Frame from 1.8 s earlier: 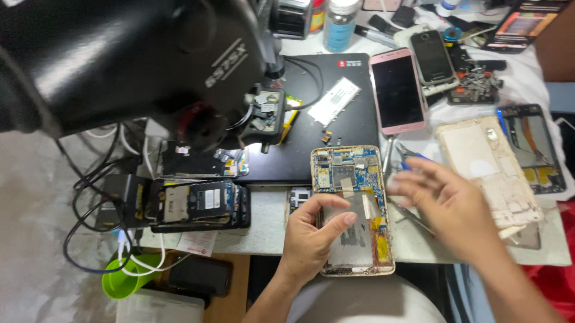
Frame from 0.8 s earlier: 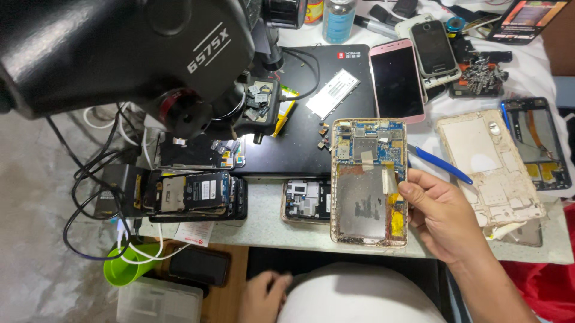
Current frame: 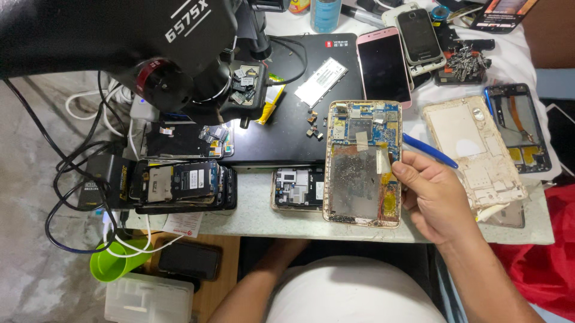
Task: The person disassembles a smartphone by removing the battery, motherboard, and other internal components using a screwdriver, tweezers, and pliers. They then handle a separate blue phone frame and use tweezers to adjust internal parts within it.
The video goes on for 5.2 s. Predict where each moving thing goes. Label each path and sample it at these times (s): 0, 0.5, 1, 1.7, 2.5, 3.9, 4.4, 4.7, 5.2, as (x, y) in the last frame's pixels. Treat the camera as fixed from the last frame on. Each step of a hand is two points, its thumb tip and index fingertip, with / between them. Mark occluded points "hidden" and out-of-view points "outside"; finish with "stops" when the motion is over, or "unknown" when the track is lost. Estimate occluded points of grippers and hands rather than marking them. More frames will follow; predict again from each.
gold-edged phone chassis: (363, 163) (362, 164) (353, 192) (353, 196) (355, 195) (348, 190) stops
blue motherboard: (365, 127) (362, 127) (334, 154) (334, 159) (337, 161) stops
small square metal shield with tape: (360, 131) (355, 132) (331, 160) (337, 165) (339, 166) (336, 170) (339, 170) stops
left hand: (320, 212)/(319, 199) (305, 269)/(300, 245) (311, 195)/(318, 172) (339, 201)/(342, 176) (341, 202)/(345, 178) (345, 205)/(342, 181) stops
right hand: (398, 164)/(385, 159) (397, 163)/(381, 160) (390, 171)/(370, 163) (350, 184)/(344, 161) (353, 183)/(359, 172) (351, 186)/(359, 175) (354, 180)/(359, 177) (353, 182)/(359, 178) (356, 186)/(362, 180)

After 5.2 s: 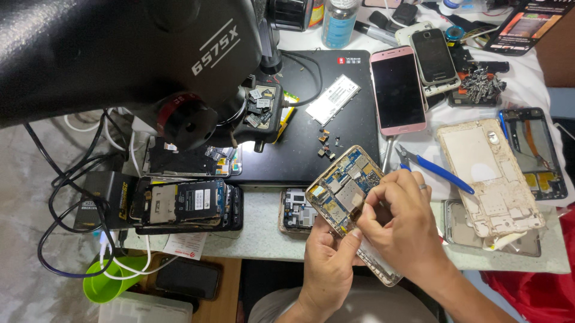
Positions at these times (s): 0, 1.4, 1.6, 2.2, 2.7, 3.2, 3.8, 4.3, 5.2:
gold-edged phone chassis: (358, 214) (360, 212) (363, 215) (362, 216) (359, 213) (353, 208) (352, 206) (336, 200) (326, 208)
blue motherboard: (345, 186) (349, 186) (352, 190) (350, 189) (345, 185) (335, 182) (334, 179) (314, 173) (312, 174)
small square metal shield with tape: (349, 195) (355, 195) (357, 198) (355, 196) (352, 193) (369, 193) (362, 216) (389, 218) (482, 178)
left hand: (358, 230)/(353, 206) (360, 228)/(360, 203) (361, 229)/(361, 205) (359, 227)/(361, 205) (355, 225)/(354, 200) (347, 223)/(348, 203) (344, 220)/(343, 201) (324, 215)/(323, 196) (306, 216)/(305, 191)
right hand: (365, 210)/(372, 205) (364, 211)/(373, 205) (365, 212)/(375, 206) (364, 212)/(371, 207) (350, 209)/(367, 185) (363, 208)/(365, 172) (372, 221)/(374, 210) (406, 230)/(405, 215) (419, 234)/(427, 221)

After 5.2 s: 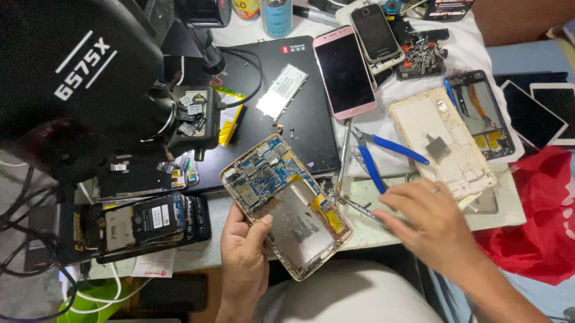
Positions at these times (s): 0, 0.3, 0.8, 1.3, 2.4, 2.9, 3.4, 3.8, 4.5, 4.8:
gold-edged phone chassis: (286, 206) (284, 208) (278, 208) (291, 204) (308, 209) (308, 213) (302, 212) (301, 217) stops
blue motherboard: (267, 175) (265, 177) (258, 176) (272, 172) (290, 178) (299, 181) (313, 182) (317, 189) (313, 177) (317, 184)
metal tweezers: (362, 210) (364, 218) (376, 208) (365, 217) hidden hidden hidden hidden hidden hidden
left hand: (267, 218)/(263, 193) (265, 219)/(260, 191) (259, 218)/(254, 190) (274, 217)/(269, 189) (293, 221)/(284, 192) (294, 224)/(284, 192) (286, 219)/(283, 194) (283, 223)/(246, 186) (283, 218)/(294, 212) (283, 216)/(296, 213)
right hand: (378, 217)/(383, 203) (360, 222)/(360, 207) (371, 213)/(371, 196) (352, 221)/(349, 202) (335, 198)/(333, 188) (340, 207)/(340, 182) (358, 212)/(354, 194) (361, 215)/(358, 195) (357, 202)/(353, 185) (361, 212)/(360, 193)

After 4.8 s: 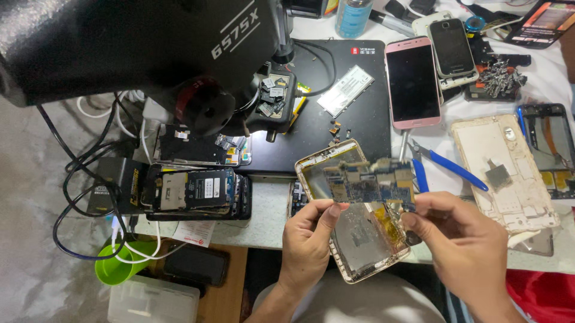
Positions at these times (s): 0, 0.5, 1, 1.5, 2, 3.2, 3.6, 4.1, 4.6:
gold-edged phone chassis: (353, 213) (350, 206) (346, 202) (351, 213) (346, 214) (351, 213) stops
blue motherboard: (372, 184) (357, 222) (345, 236) (361, 176) (349, 173) (350, 175) (349, 174) (352, 174) (356, 175)
blue-handled cutting pliers: (431, 162) (431, 162) (431, 162) (431, 162) (428, 169) (390, 197) (388, 198) (388, 199) (384, 200)
left hand: (336, 208)/(347, 208) (330, 208)/(341, 209) (335, 216)/(335, 213) (331, 211)/(342, 213) (326, 210)/(336, 211) (333, 211)/(343, 215) stops
right hand: (415, 220)/(417, 202) (412, 232)/(411, 219) (404, 247)/(398, 235) (408, 208)/(408, 187) (430, 175)/(445, 160) (389, 214)/(369, 195) stops

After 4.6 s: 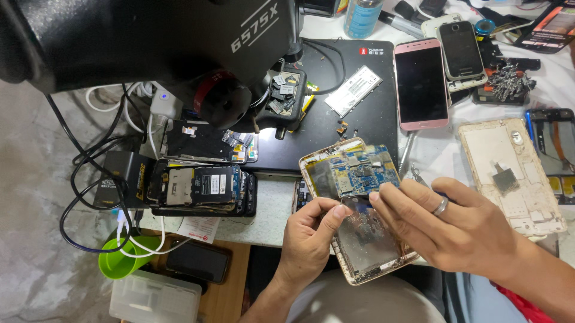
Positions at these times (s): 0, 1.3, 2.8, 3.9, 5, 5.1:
gold-edged phone chassis: (358, 212) (354, 213) (369, 218) (352, 203) (347, 200) (346, 199)
blue motherboard: (364, 173) (365, 173) (356, 145) (328, 176) (322, 172) (321, 172)
blue-handled cutting pliers: (391, 199) (428, 172) hidden (440, 183) (476, 195) (468, 198)
left hand: (341, 210)/(351, 214) (331, 212)/(338, 216) (357, 217)/(363, 209) (315, 200)/(341, 204) (311, 195)/(336, 206) (311, 194)/(336, 205)
right hand: (398, 214)/(377, 195) (410, 184)/(429, 159) (398, 178)/(400, 157) (443, 195)/(460, 189) (444, 210)/(472, 187) (437, 219)/(471, 185)

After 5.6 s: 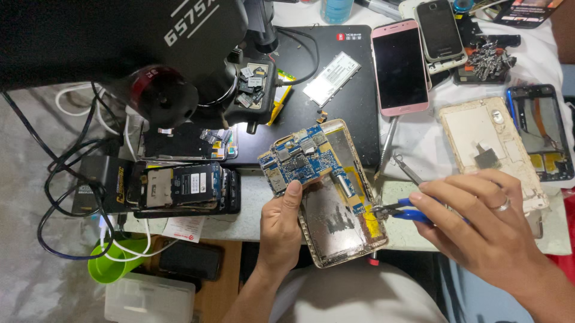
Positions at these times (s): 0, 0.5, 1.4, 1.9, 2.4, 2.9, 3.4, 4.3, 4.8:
blue-handled cutting pliers: (404, 210) (401, 216) (395, 219) (397, 219) (400, 220) (394, 220) (395, 221) (423, 181) (394, 185)
right hand: (422, 221)/(417, 195) (423, 230)/(413, 198) (409, 231)/(406, 195) (409, 232)/(408, 192) (414, 230)/(410, 195) (410, 231)/(404, 199) (405, 236)/(403, 201) (422, 201)/(440, 171) (388, 210)/(412, 175)

